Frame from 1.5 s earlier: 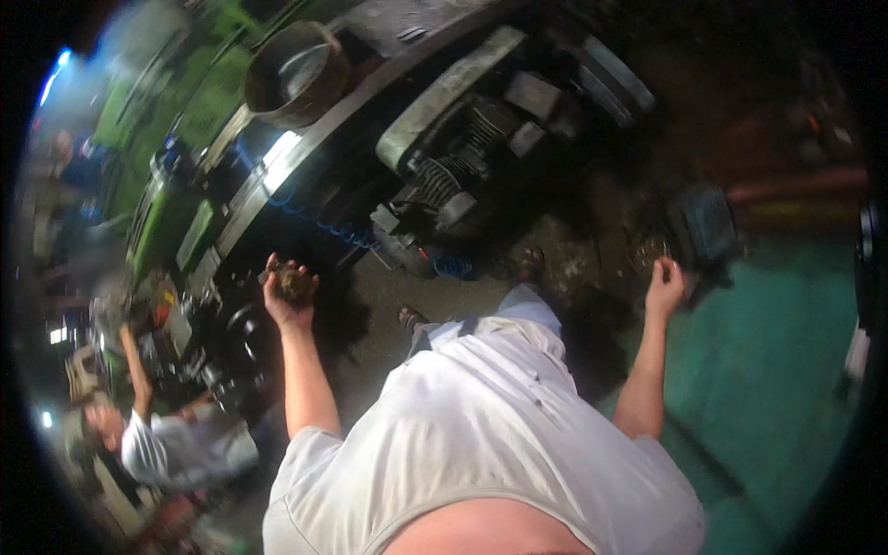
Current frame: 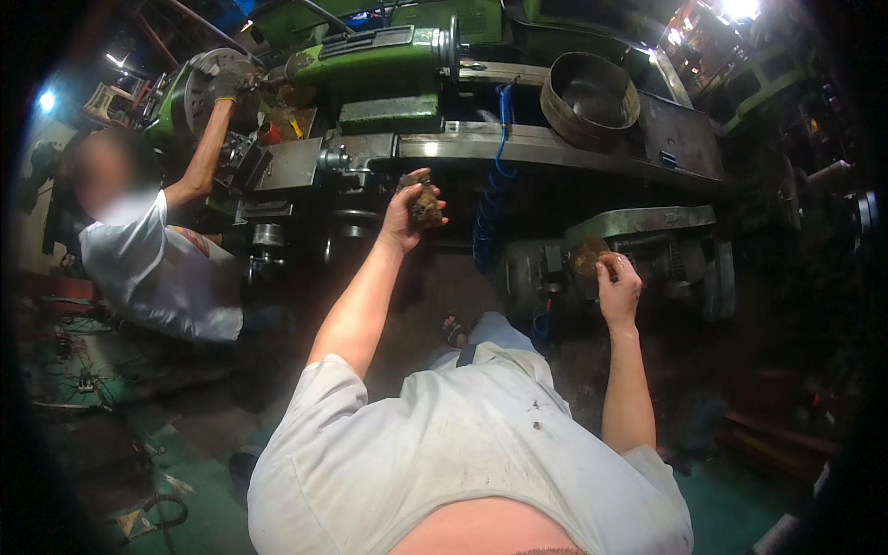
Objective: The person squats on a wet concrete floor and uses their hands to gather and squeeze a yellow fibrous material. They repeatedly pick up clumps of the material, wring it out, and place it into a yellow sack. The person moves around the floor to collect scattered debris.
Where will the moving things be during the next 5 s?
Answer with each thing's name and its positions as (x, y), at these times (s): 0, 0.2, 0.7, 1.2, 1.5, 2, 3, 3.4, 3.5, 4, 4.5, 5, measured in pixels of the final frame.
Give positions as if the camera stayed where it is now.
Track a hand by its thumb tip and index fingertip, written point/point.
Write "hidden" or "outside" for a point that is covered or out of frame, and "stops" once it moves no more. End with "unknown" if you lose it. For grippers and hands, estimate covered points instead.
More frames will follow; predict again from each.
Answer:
dark oily rag wad: (423, 204) (449, 174) (514, 78) (527, 69) (512, 68) (510, 67) (506, 75) (495, 74) (492, 73) (496, 67) (498, 77) (488, 94)
small brownish translucent cup: (588, 258) (566, 223) (547, 133) (530, 126) (522, 122) (508, 118) (504, 113) (503, 107) (500, 104) (507, 92) (499, 107) (494, 109)
left hand: (418, 186)/(426, 172) (444, 154)/(454, 142) (516, 60)/(525, 58) (528, 52)/(534, 55) (515, 52)/(521, 53) (513, 62)/(512, 50) (510, 78)/(512, 68) (498, 75)/(499, 66) (498, 74)/(498, 64) (500, 66)/(498, 54) (499, 80)/(510, 76) (490, 95)/(499, 100)
right hand: (602, 265)/(603, 260) (578, 232)/(579, 227) (550, 140)/(551, 139) (515, 124)/(517, 120) (488, 127)/(494, 126) (510, 125)/(512, 122) (511, 115)/(507, 113) (507, 106)/(510, 105) (508, 105)/(514, 101) (499, 92)/(513, 83) (487, 110)/(508, 97) (481, 113)/(493, 103)

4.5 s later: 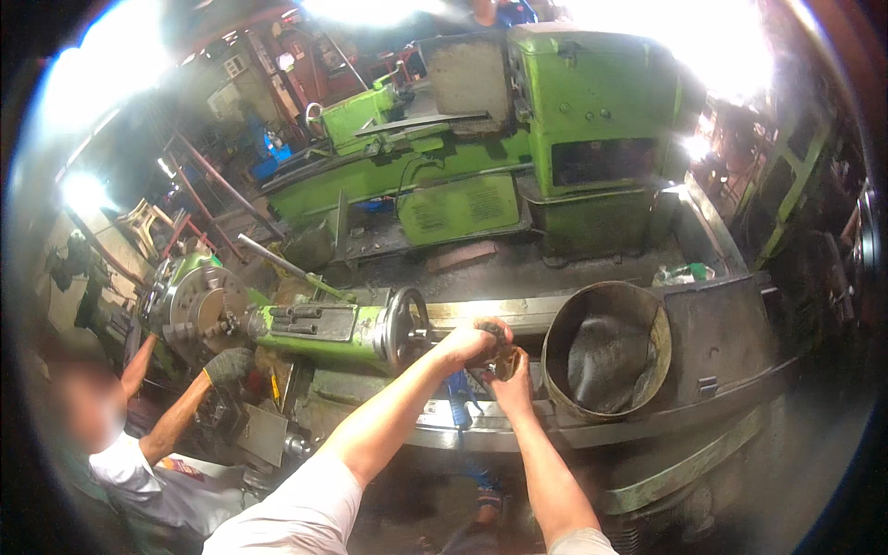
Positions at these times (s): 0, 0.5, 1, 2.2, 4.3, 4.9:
dark oily rag wad: (491, 341) (480, 365) (485, 368) (486, 337) (489, 307) (488, 308)
small brownish translucent cup: (502, 365) (495, 370) (500, 373) (504, 364) (501, 348) (499, 343)
left hand: (493, 347)/(509, 337) (481, 369)/(495, 370) (482, 374)/(498, 373) (488, 337)/(490, 316) (501, 310)/(492, 288) (499, 297)/(493, 288)
right hand: (486, 373)/(514, 348) (478, 378)/(494, 360) (483, 381)/(498, 362) (485, 373)/(509, 351) (489, 358)/(509, 331) (486, 351)/(507, 325)

